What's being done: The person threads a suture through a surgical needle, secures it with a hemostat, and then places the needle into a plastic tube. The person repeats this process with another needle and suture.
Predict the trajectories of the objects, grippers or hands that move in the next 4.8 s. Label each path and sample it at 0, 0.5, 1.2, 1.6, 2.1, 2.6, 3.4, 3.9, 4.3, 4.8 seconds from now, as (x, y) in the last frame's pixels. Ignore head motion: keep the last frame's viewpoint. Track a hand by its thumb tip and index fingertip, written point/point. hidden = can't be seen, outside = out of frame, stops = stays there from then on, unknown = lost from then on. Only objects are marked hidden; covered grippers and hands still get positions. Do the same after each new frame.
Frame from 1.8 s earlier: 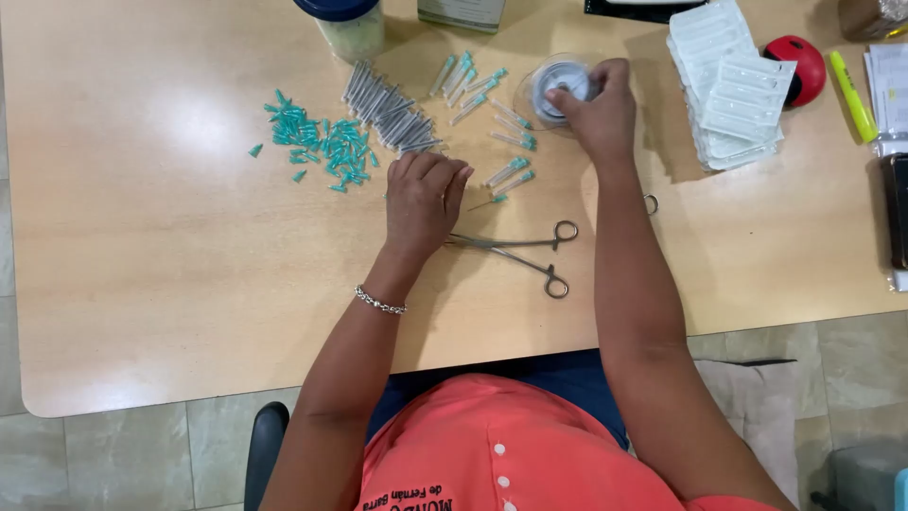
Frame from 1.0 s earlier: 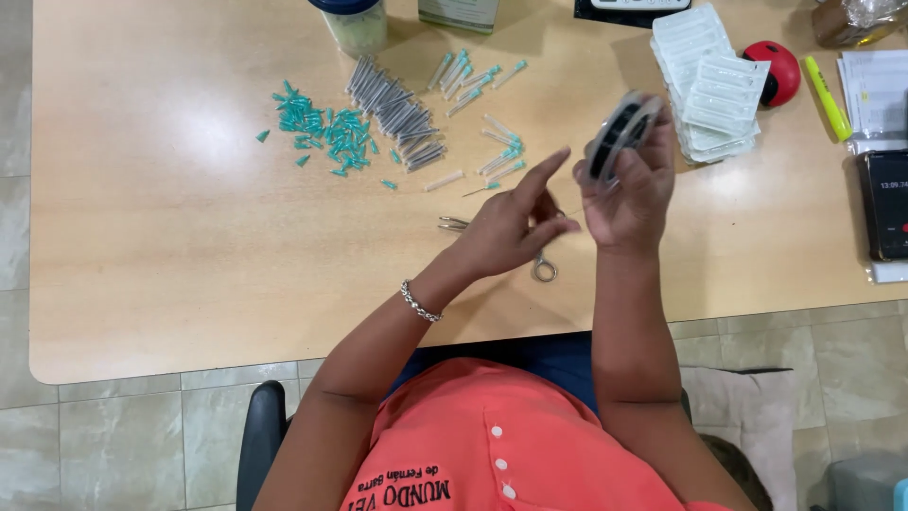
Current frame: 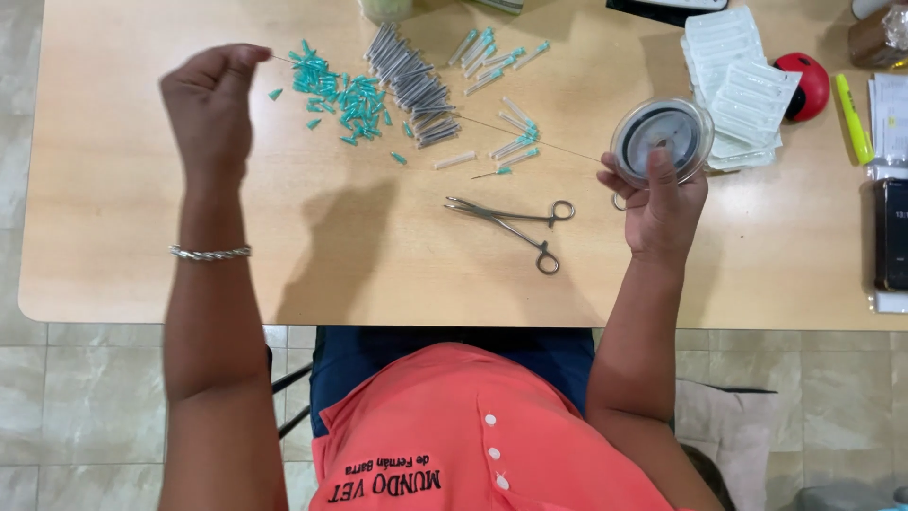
clear spool of black suture: (661, 142) (681, 96) (590, 97) (583, 104) (575, 111) stops
small steel scissors: (619, 196) (619, 196) (619, 196) (619, 196) (619, 196) (619, 196) (619, 196) (629, 171) (643, 176) (567, 178)
length of black suture thread: (447, 114) (362, 118) (375, 161) (382, 154) stops
left hand: (257, 48)/(266, 48) (63, 101)/(79, 101) (518, 110)/(491, 54) (550, 138)/(542, 136) (549, 141)/(546, 138) (550, 143)/(546, 142) (545, 137)/(544, 142) (548, 142)/(546, 140) stops
right hand: (656, 148)/(658, 133) (659, 110)/(673, 104) (581, 109)/(597, 107) (584, 102)/(606, 106) (610, 116)/(606, 106) (653, 304)/(590, 280) (479, 288)/(491, 250) (634, 199)/(637, 188) (641, 204)/(648, 198) (560, 188)/(554, 205)

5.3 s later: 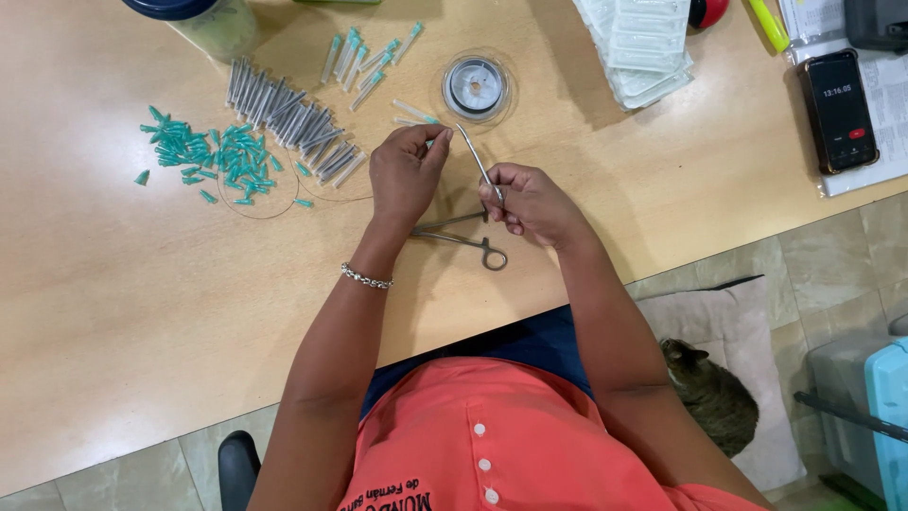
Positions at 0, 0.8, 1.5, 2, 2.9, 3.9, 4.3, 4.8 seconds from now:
small steel scissors: (482, 168) (556, 146) stops
uncapped needle with teal hub: hidden (403, 187) hidden hidden (307, 133) (319, 147) stops
length of black suture thread: (285, 209) (263, 217) (439, 60) (378, 140) (389, 164) (349, 213) stops
left hand: (445, 133)/(448, 132) (406, 157)/(410, 157) (396, 195)/(407, 192) (408, 193)/(417, 187) (301, 136)/(310, 131) (314, 145)/(318, 143) stops
right hand: (476, 186)/(485, 196) (410, 163)/(414, 143) (503, 53)/(506, 51) (484, 60)/(491, 54) (447, 79)/(448, 76) (379, 155)/(375, 161) stops

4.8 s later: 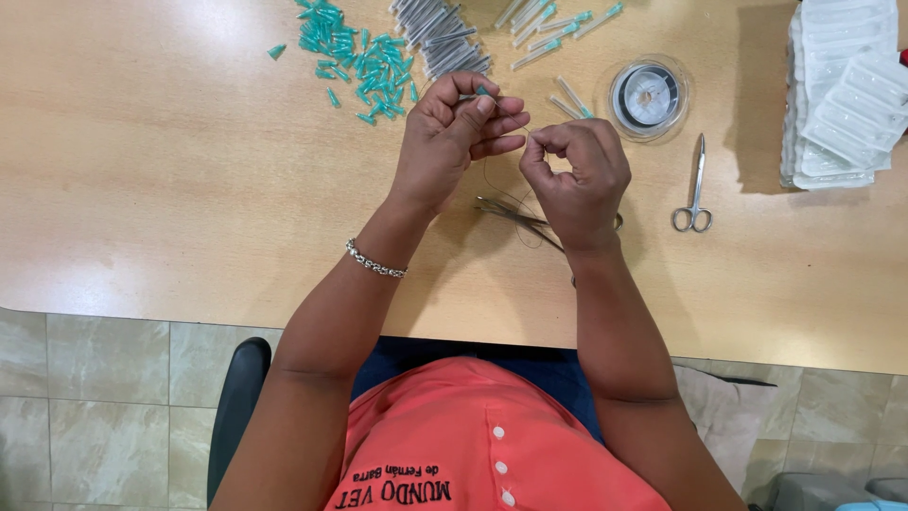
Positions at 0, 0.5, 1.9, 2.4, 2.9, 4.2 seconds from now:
uncapped needle with teal hub: (494, 102) (492, 101) (473, 84) (491, 97) (469, 81) (523, 142)
length of black suture thread: (488, 179) (501, 176) (494, 170) (496, 168) (492, 165) (579, 71)
left hand: (491, 99)/(493, 94) (489, 96)/(490, 93) (467, 80)/(470, 78) (488, 96)/(489, 90) (462, 79)/(466, 70) (522, 140)/(534, 131)
right hand: (545, 132)/(540, 139) (523, 133)/(536, 127) (529, 133)/(536, 125) (522, 134)/(535, 123) (516, 141)/(540, 122) (745, 91)/(713, 93)

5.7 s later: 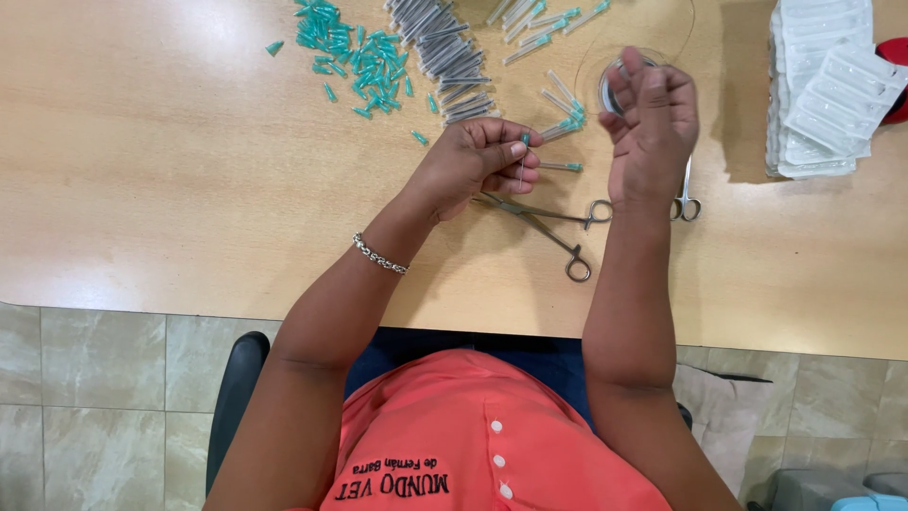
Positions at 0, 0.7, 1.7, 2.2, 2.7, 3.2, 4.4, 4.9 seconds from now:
steel hemostat: (543, 221) (543, 221) (543, 221) (543, 221) (543, 221) (543, 221) (543, 221) (532, 247)
uncapped needle with teal hub: (524, 155) (517, 147) (525, 165) (524, 163) (525, 162) (525, 159) (480, 98) (507, 100)
length of black suture thread: (596, 40) (560, 60) (576, 86) (578, 84) (569, 82) (570, 79) (522, 83) (554, 104)
left hand: (525, 147)/(537, 145) (518, 140)/(533, 135) (528, 155)/(536, 152) (527, 155)/(532, 139) (527, 154)/(535, 137) (526, 152)/(535, 135) (483, 102)/(485, 96) (485, 95)/(476, 91)
right hand: (650, 71)/(651, 74) (628, 93)/(629, 90) (532, 133)/(539, 136) (542, 125)/(537, 121) (538, 126)/(542, 131) (541, 124)/(546, 130) (572, 259)/(580, 206) (572, 283)/(588, 217)

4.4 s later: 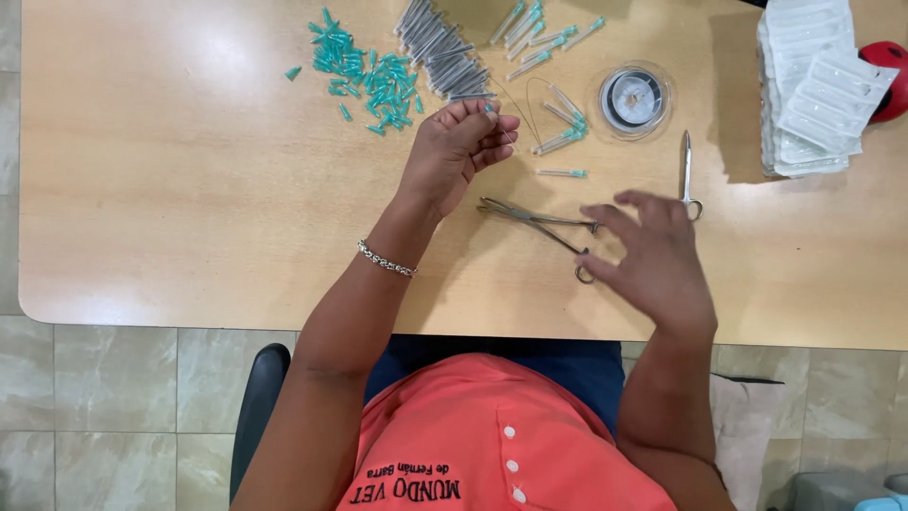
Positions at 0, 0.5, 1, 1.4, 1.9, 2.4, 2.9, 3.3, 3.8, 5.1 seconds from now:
steel hemostat: (545, 227) (549, 240) (554, 231) (481, 156) (480, 147) (481, 146) (485, 142) (485, 145) (484, 145) (499, 232)
uncapped needle with teal hub: (491, 112) (517, 112) (496, 84) (464, 61) (481, 68) (483, 70) (488, 70) (485, 73) (488, 78) (485, 94)
length of black suture thread: (531, 97) (562, 115) (558, 92) (542, 70) (538, 69) (538, 67) (540, 65) (541, 64) (538, 70) (533, 85)
left hand: (494, 115)/(496, 110) (497, 109)/(488, 105) (475, 95)/(468, 91) (440, 72)/(436, 71) (456, 82)/(448, 80) (460, 82)/(448, 83) (461, 83)/(465, 76) (458, 81)/(469, 85) (464, 87)/(471, 90) (469, 98)/(487, 102)
right hand: (584, 261)/(589, 210) (584, 285)/(596, 221) (547, 292)/(576, 252) (473, 236)/(475, 213) (466, 219)/(479, 212) (463, 217)/(483, 214) (466, 212)/(489, 211) (472, 217)/(492, 219) (461, 211)/(489, 205) (542, 271)/(535, 222)

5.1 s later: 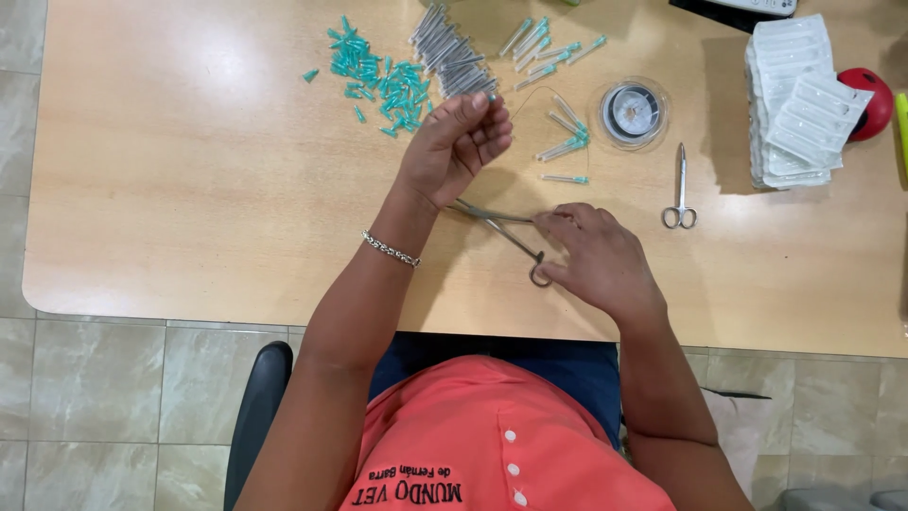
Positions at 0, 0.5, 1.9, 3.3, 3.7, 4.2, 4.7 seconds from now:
steel hemostat: (505, 230) (526, 222) stops
uncapped needle with teal hub: (497, 97) (529, 133) (616, 109) (545, 149) (544, 152) stops
length of black suture thread: (542, 89) (547, 91) (698, 99) (672, 134) (644, 90) stops
clear plastic needle tube: (497, 136) (497, 136) (497, 136) (531, 162) (533, 165) (537, 171) (539, 174)
left hand: (482, 100)/(498, 104) (518, 134)/(526, 139) (426, 87)/(417, 50) (537, 157)/(520, 134) (538, 160)/(524, 137) (541, 165)/(527, 142) (541, 167)/(530, 146)
right hand: (545, 270)/(539, 222) (537, 135)/(542, 128) (609, 109)/(612, 113) (551, 139)/(549, 137) (552, 136)/(543, 137) (560, 131)/(555, 138) (559, 134)/(556, 143)

